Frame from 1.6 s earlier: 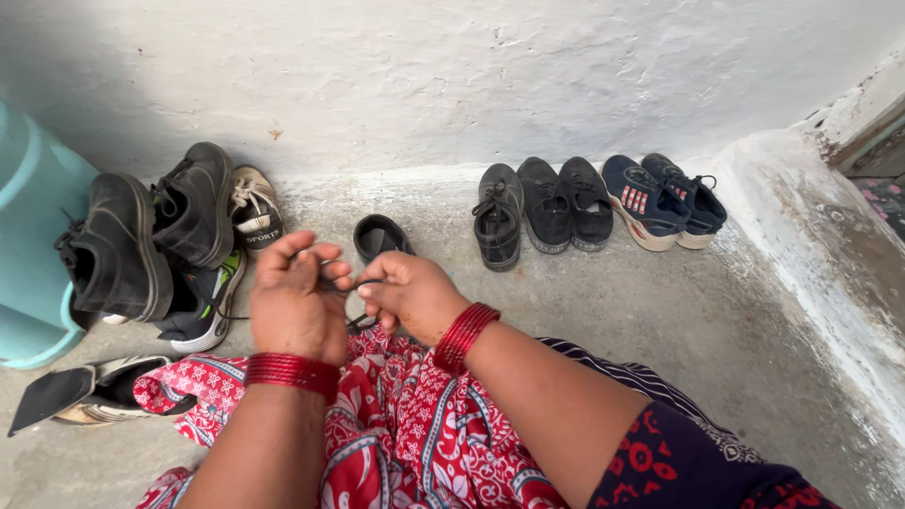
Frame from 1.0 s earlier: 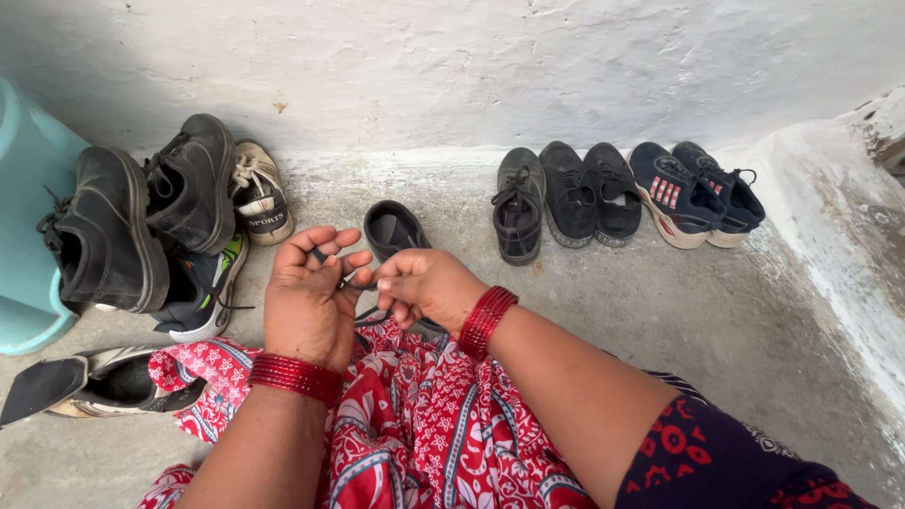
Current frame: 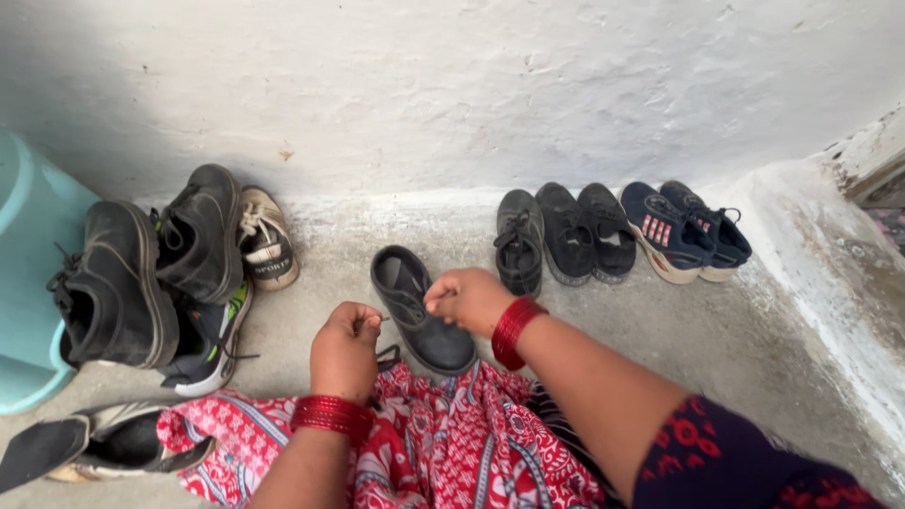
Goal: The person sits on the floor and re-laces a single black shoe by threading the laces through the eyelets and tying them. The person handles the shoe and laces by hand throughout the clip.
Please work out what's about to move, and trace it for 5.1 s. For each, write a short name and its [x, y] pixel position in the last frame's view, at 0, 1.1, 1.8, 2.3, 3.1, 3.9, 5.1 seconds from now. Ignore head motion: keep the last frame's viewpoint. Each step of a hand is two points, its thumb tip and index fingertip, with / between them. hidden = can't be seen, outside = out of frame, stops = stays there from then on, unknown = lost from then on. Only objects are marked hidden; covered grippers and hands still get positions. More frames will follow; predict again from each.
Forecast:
black leather shoe: [421, 311] [411, 324] [436, 333] [433, 342] [435, 343] [421, 327] [422, 325]
black shoelace: [396, 314] [377, 354] [385, 354] [349, 368] [345, 367] [398, 338] [404, 333]
left hand: [376, 319]/[375, 318] [364, 320]/[369, 315] [367, 324]/[376, 318] [405, 355]/[410, 308] [401, 347]/[407, 322] [390, 343]/[395, 338] [399, 332]/[395, 331]
right hand: [429, 309]/[429, 306] [427, 309]/[394, 300] [443, 332]/[447, 319] [445, 342]/[420, 319] [426, 333]/[426, 323] [420, 308]/[419, 288] [419, 333]/[414, 327]

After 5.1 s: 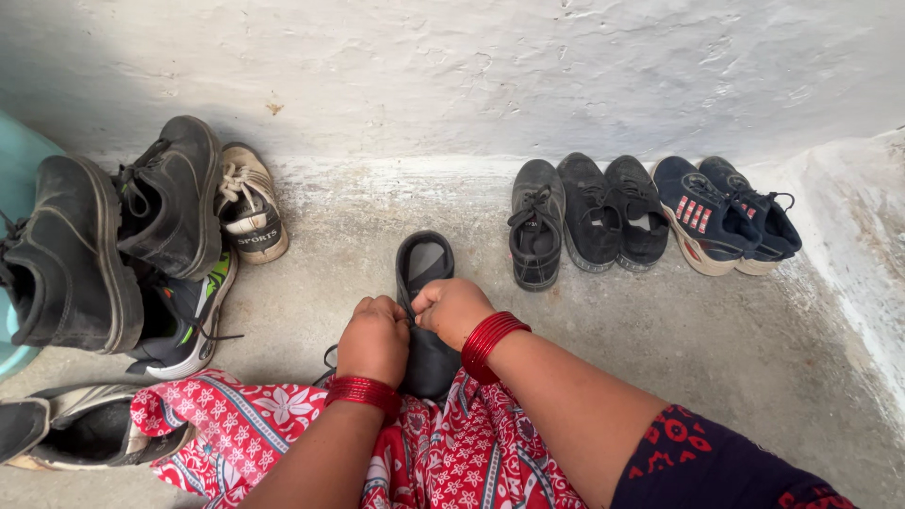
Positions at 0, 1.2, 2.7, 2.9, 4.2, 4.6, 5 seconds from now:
black leather shoe: [427, 314] [419, 317] [378, 298] stops
black shoelace: [406, 320] [415, 319] [384, 269] [384, 272] outside outside [407, 326]
left hand: [401, 319]/[397, 317] [401, 322]/[409, 304] [348, 268]/[354, 253] [343, 258]/[356, 246] outside outside/[170, 397] [386, 339]/[383, 325]
right hand: [423, 320]/[417, 313] [423, 320]/[421, 315] [419, 247]/[415, 251] [431, 244]/[426, 247] [471, 491]/[453, 483] [460, 483]/[448, 475] [430, 324]/[425, 314]

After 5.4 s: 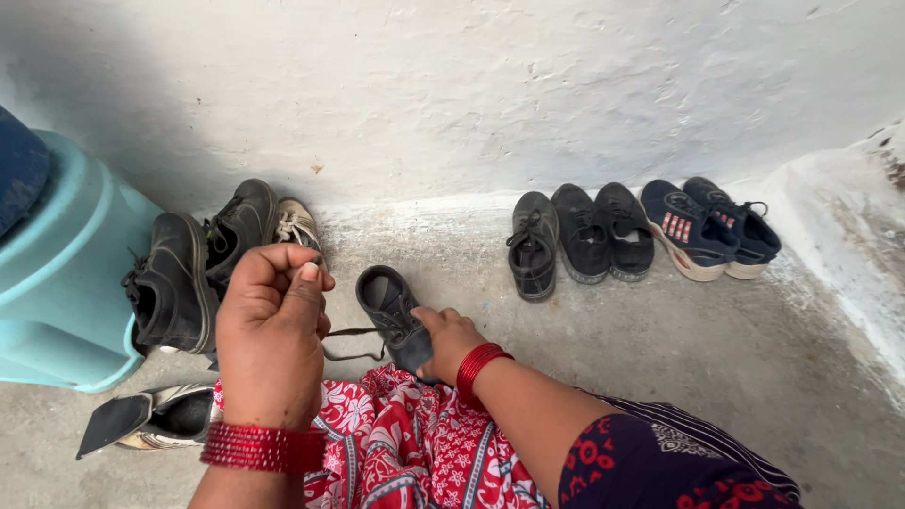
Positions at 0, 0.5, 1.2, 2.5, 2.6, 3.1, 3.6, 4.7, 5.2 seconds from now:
black shoelace: [352, 335] [368, 317] [361, 331] [310, 340] [308, 338] [306, 337] [440, 293] [439, 299] [407, 311]
left hand: [313, 270]/[313, 263] [346, 266]/[347, 261] [356, 300]/[359, 300] [400, 326]/[397, 315] [399, 324]/[398, 317] [394, 321]/[397, 318] [375, 323]/[394, 314] [380, 314]/[360, 303] [376, 302]/[377, 296]
right hand: [426, 375]/[420, 313] [425, 376]/[417, 311] [422, 353]/[408, 357] [415, 334]/[412, 326] [414, 330]/[413, 326] [417, 318]/[421, 322] [513, 259]/[505, 259] [459, 281]/[457, 283] [418, 276]/[407, 266]

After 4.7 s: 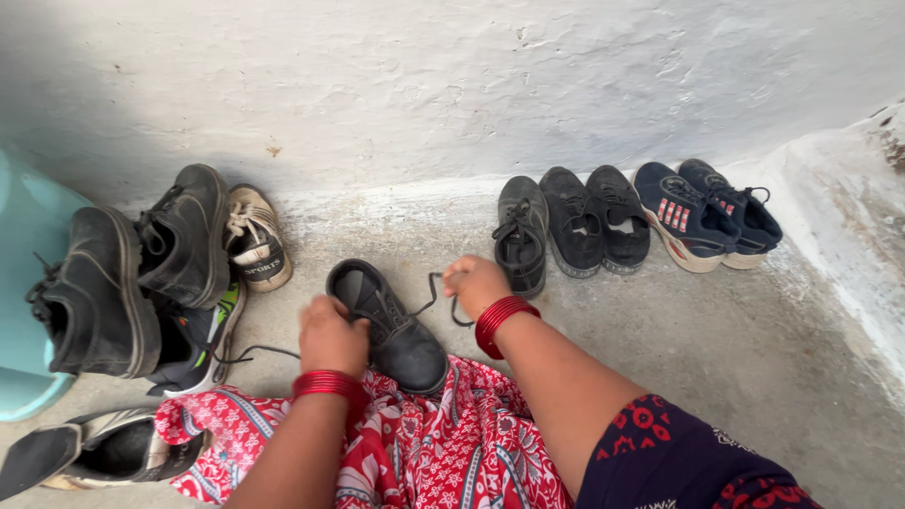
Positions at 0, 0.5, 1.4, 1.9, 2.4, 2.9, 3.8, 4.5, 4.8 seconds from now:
black leather shoe: [387, 327] [387, 327] [387, 327] [387, 327] [387, 327] [387, 327] [386, 328] [410, 336] [420, 341]
black shoelace: [428, 300] [396, 319] [400, 411] [411, 423] [394, 375] [386, 354] [378, 322] [400, 343] [413, 345]
left hand: [363, 319]/[340, 307] [359, 309]/[360, 301] [365, 424]/[388, 398] [329, 449]/[350, 389] [356, 411]/[374, 377] [327, 354]/[329, 340] [363, 351]/[364, 347] [369, 349]/[373, 343] [381, 346]/[384, 343]
right hand: [450, 278]/[447, 280] [408, 279]/[395, 268] [425, 422]/[409, 404] [439, 415]/[431, 414] [415, 366]/[427, 362] [412, 337]/[405, 343] [384, 312]/[390, 297] [430, 321]/[434, 315] [441, 323]/[446, 319]

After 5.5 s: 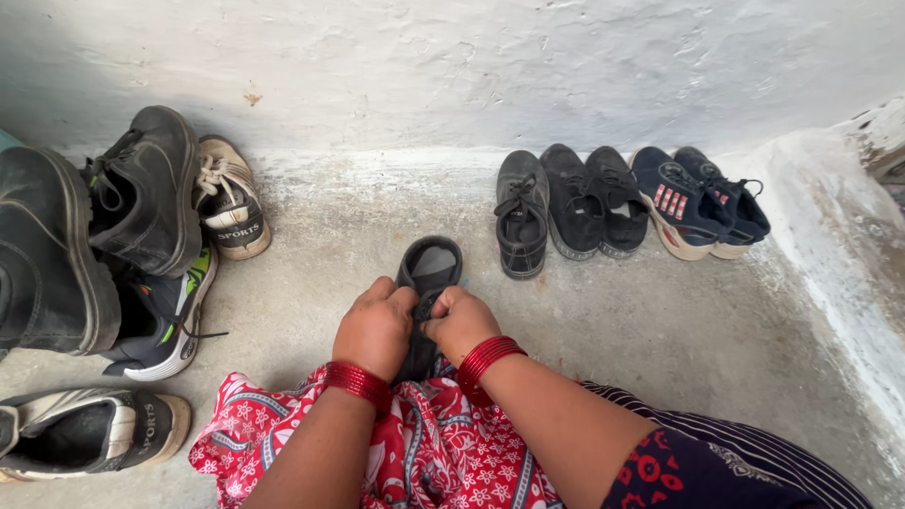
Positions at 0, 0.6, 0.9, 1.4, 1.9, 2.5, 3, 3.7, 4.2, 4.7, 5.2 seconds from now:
black leather shoe: [421, 311] [398, 307] [398, 306] [398, 313] [399, 313] [394, 304] [400, 305] [403, 300] [403, 301] stops
black shoelace: [423, 308] [402, 310] [403, 307] [419, 310] [391, 278] [387, 274] [416, 281] [433, 291] [430, 285] [402, 294] [389, 303]
left hand: [403, 312]/[409, 305] [392, 309]/[394, 302] [388, 302]/[395, 298] [386, 308]/[398, 302] [400, 290]/[401, 287] [359, 310]/[369, 300] [361, 325]/[396, 290] [360, 321]/[388, 291] [363, 323]/[390, 295] [354, 322]/[380, 284] [376, 304]/[376, 301]
right hand: [425, 329]/[439, 318] [411, 323]/[413, 311] [414, 309]/[412, 308] [441, 251]/[438, 255] [430, 253]/[428, 250] [428, 274]/[423, 282] [450, 257]/[450, 274] [464, 286]/[480, 263] [451, 316]/[456, 307] [412, 301]/[409, 293] [398, 303]/[401, 300]

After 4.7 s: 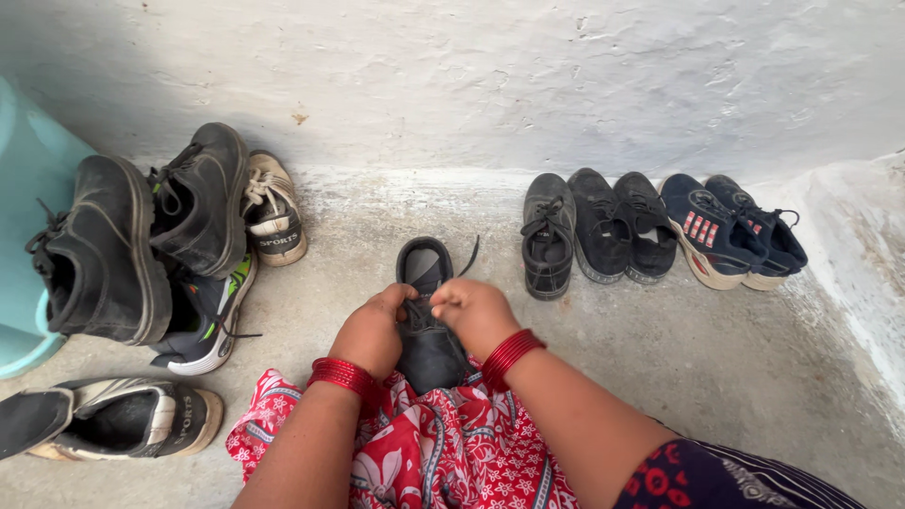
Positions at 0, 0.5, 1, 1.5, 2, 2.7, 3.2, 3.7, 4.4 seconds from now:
black shoelace: [430, 304] [417, 312] [417, 313] [401, 309] [357, 306] [382, 297] [395, 273] [398, 285] [427, 306]
left hand: [384, 328]/[410, 293] [405, 313]/[405, 310] [404, 311]/[406, 297] [378, 315]/[384, 309] [282, 302]/[272, 279] [348, 288]/[346, 290] [363, 246]/[365, 217] [397, 271]/[394, 235] [415, 308]/[411, 307]
right hand: [439, 311]/[437, 304] [427, 311]/[429, 308] [433, 311]/[430, 315] [443, 308]/[434, 308] [450, 309]/[439, 303] [451, 309]/[445, 301] [425, 302]/[423, 288] [421, 291]/[413, 291] [431, 290]/[436, 283]

